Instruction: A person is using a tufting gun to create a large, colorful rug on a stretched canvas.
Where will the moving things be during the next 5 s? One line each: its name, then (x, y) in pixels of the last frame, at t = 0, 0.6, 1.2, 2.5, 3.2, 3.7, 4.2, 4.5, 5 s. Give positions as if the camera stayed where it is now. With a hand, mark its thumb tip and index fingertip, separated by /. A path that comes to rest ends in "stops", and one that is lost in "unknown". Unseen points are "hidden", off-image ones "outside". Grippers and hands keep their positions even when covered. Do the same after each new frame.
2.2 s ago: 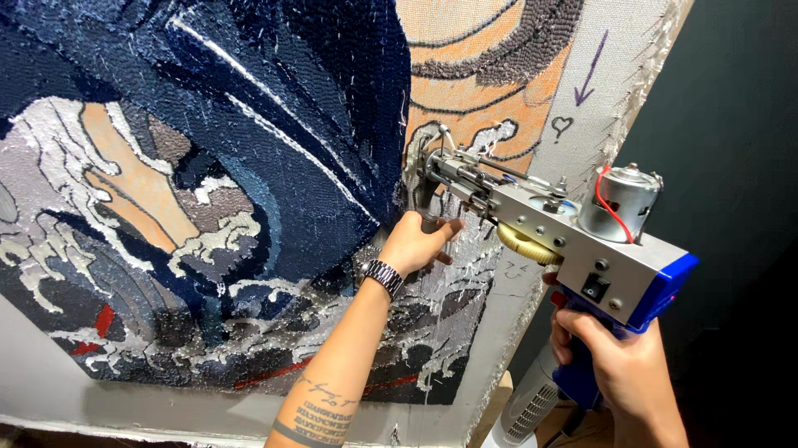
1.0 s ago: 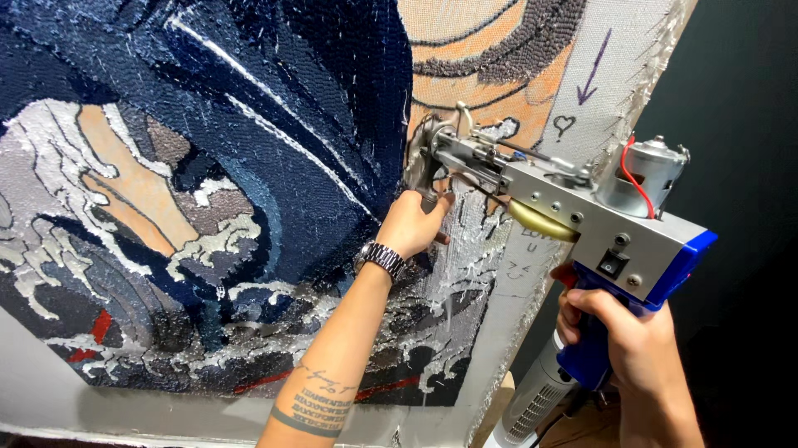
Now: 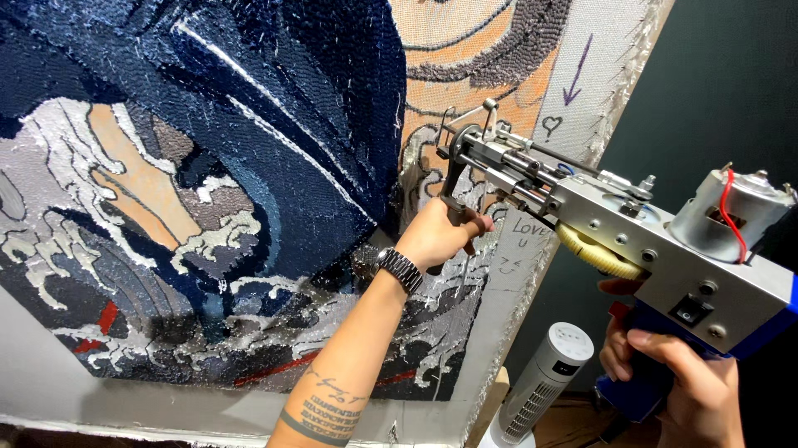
silver and blue tufting gun: (661, 261) (612, 243) (583, 224) (595, 213) (665, 259) (692, 274) (631, 245) (623, 236) (608, 225)
left hand: (491, 220)/(492, 233) (467, 237)/(471, 249) (473, 222)/(467, 229) (474, 197)/(463, 201) (484, 214)/(489, 226) (498, 214)/(490, 230) (469, 232)/(477, 244) (472, 230)/(477, 242) (470, 224)/(472, 235)
right hand: (638, 331)/(603, 288) (601, 311)/(581, 281) (569, 292)/(563, 272) (577, 283)/(588, 283) (645, 331)/(604, 285) (670, 343)/(624, 296) (623, 314)/(587, 280) (615, 305)/(584, 274) (600, 292)/(572, 266)

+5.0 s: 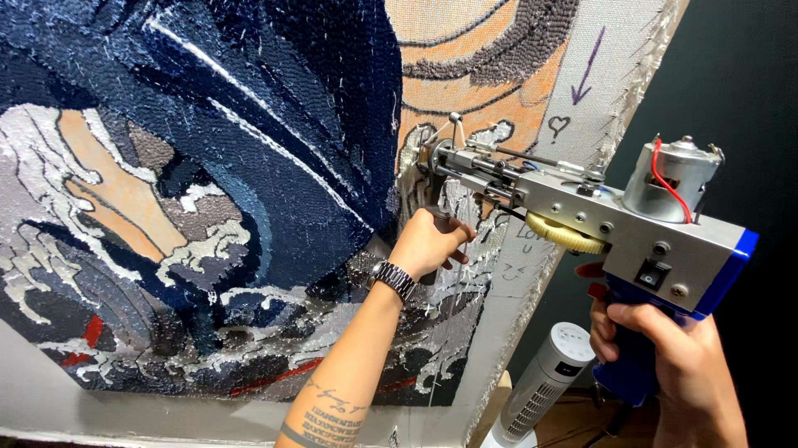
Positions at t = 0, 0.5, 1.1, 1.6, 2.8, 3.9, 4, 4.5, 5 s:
silver and blue tufting gun: (620, 231) (571, 238) (599, 220) (613, 216) (633, 238) (613, 213) (612, 210) (633, 225) (690, 256)
left hand: (470, 230)/(473, 240) (460, 203)/(454, 223) (458, 197)/(438, 227) (461, 191)/(464, 198) (474, 237)/(479, 250) (467, 200)/(455, 219) (461, 196)/(458, 215) (467, 202)/(475, 216) (482, 223)/(474, 245)
right hand: (614, 307)/(582, 277) (572, 307)/(567, 270) (592, 297)/(573, 288) (599, 295)/(564, 265) (631, 321)/(594, 280) (605, 296)/(589, 278) (604, 294)/(580, 273) (628, 311)/(589, 272) (684, 349)/(632, 295)

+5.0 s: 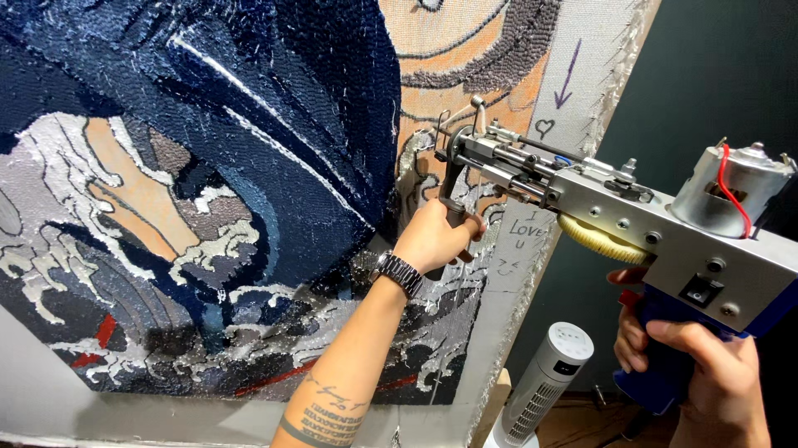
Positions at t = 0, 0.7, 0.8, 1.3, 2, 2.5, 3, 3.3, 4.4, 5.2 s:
silver and blue tufting gun: (663, 243) (621, 227) (618, 226) (590, 215) (594, 198) (635, 230) (683, 251) (636, 237) (594, 214) (612, 207)
left hand: (478, 219)/(471, 240) (470, 228)/(446, 247) (471, 224)/(446, 246) (465, 204)/(441, 227) (457, 187)/(442, 214) (476, 209)/(483, 219) (492, 219)/(496, 233) (478, 225)/(480, 239) (463, 202)/(445, 226) (465, 192)/(470, 202)
right hand: (658, 324)/(613, 279) (622, 307)/(589, 274) (618, 305)/(590, 274) (582, 278)/(556, 259) (585, 268)/(573, 263) (627, 300)/(589, 265) (676, 325)/(627, 284) (635, 310)/(598, 273) (584, 273)/(570, 266) (604, 279)/(568, 250)

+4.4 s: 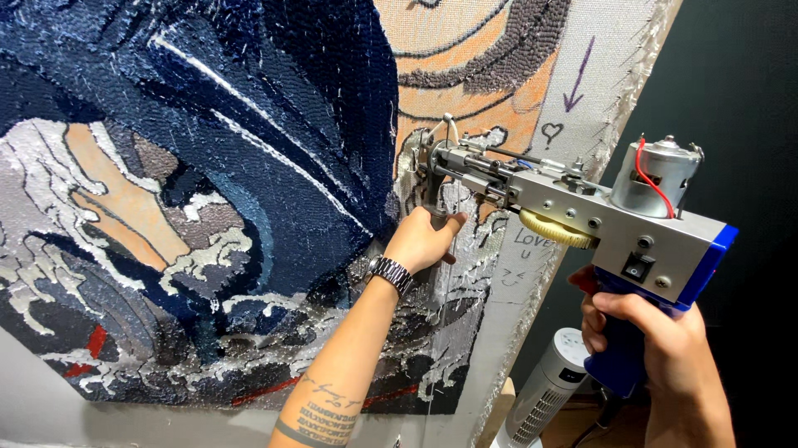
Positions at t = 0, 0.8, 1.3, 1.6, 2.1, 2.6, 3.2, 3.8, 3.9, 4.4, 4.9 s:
silver and blue tufting gun: (608, 229) (628, 222) (699, 260) (707, 266) (685, 261) (649, 241) (655, 240) (656, 237) (650, 233) (600, 223) (632, 234)
left hand: (466, 214)/(447, 239) (469, 203)/(473, 213) (495, 231)/(498, 243) (500, 233)/(495, 248) (494, 244)/(491, 260) (486, 231)/(471, 255) (487, 230)/(466, 255) (484, 228)/(462, 254) (483, 229)/(446, 249) (472, 211)/(450, 233) (472, 220)/(454, 254)
right hand: (599, 295)/(583, 285) (622, 302)/(581, 268) (699, 345)/(650, 292) (703, 353)/(646, 298) (689, 344)/(636, 294) (653, 324)/(608, 282) (659, 319)/(613, 279) (659, 315)/(611, 273) (654, 311)/(609, 273) (597, 294)/(575, 269) (630, 307)/(593, 286)

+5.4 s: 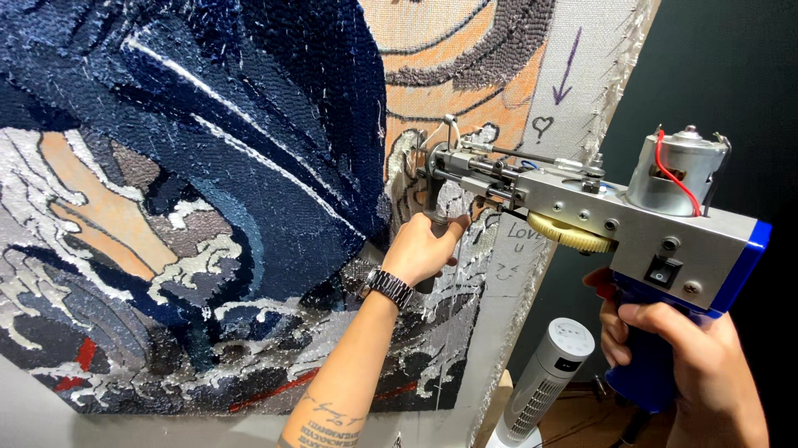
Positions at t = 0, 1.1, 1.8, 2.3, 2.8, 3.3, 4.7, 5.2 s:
silver and blue tufting gun: (625, 229) (601, 217) (611, 206) (679, 247) (641, 241) (617, 229) (593, 219) (599, 210)
left hand: (467, 217)/(450, 254) (456, 204)/(435, 240) (457, 193)/(436, 227) (475, 225)/(489, 231) (467, 243)/(443, 253) (461, 234)/(441, 247) (451, 210)/(438, 239) (451, 208)/(439, 237)
right hand: (627, 308)/(605, 286) (601, 289)/(572, 276) (608, 284)/(572, 262) (681, 327)/(625, 279) (651, 319)/(603, 277) (628, 310)/(590, 269) (588, 289)/(567, 272) (595, 281)/(575, 273)

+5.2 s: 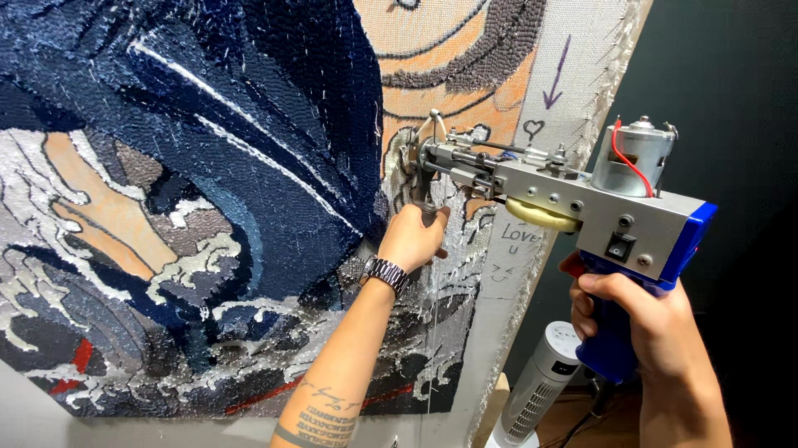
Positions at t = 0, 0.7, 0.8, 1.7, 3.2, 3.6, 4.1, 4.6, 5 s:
silver and blue tufting gun: (590, 209) (605, 211) (614, 219) (635, 236) (599, 204) (612, 212) (676, 246) (636, 233) (627, 223)
left hand: (447, 209)/(436, 237) (455, 197)/(456, 216) (461, 198)/(469, 210) (477, 236)/(479, 249) (463, 198)/(464, 211) (462, 198)/(465, 211) (487, 224)/(477, 235) (480, 243)/(467, 253) (479, 242)/(470, 250)
right hand: (586, 278)/(568, 270) (599, 283)/(568, 259) (609, 294)/(575, 266) (647, 312)/(597, 279) (598, 273)/(574, 271) (612, 278)/(573, 256) (679, 322)/(627, 289) (649, 307)/(613, 281) (642, 295)/(614, 270)

